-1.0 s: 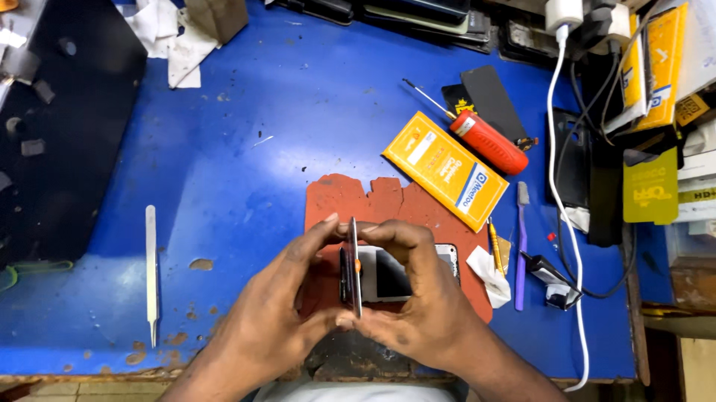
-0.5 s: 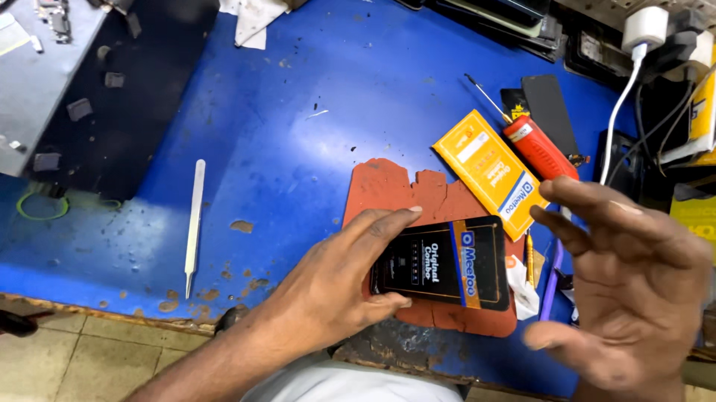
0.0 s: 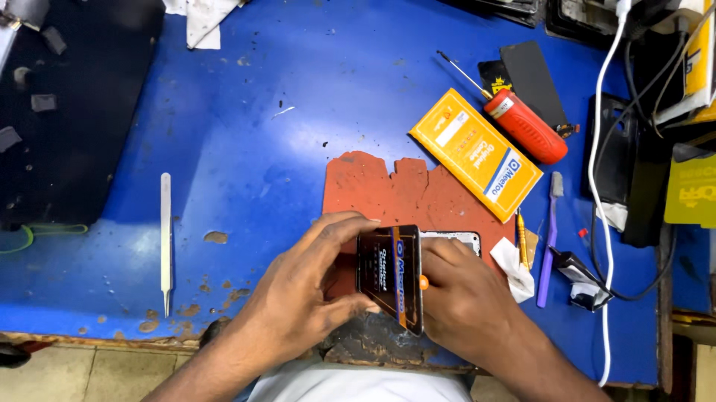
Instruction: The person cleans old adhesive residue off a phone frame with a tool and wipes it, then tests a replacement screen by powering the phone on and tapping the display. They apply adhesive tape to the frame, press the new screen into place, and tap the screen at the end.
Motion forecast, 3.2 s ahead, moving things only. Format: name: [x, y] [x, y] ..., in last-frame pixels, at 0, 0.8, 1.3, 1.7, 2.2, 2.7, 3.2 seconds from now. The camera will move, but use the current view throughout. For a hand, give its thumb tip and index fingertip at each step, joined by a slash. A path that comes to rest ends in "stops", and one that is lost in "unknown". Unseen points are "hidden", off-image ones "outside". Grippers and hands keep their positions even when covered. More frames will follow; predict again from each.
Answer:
black replacement phone screen with printed film: [392, 276] [401, 279] [432, 271] [438, 267] [427, 260] stops
left hand: [375, 313]/[370, 222] [376, 313]/[379, 224] [390, 311]/[394, 223] [396, 307]/[401, 226] [376, 283]/[377, 226] [354, 315]/[371, 271] [353, 318]/[370, 273]
right hand: [413, 306]/[406, 293] [413, 315]/[404, 288] [423, 297]/[424, 263] [487, 319]/[475, 248] [464, 306]/[454, 262] [455, 300]/[444, 258] [450, 300]/[440, 256]

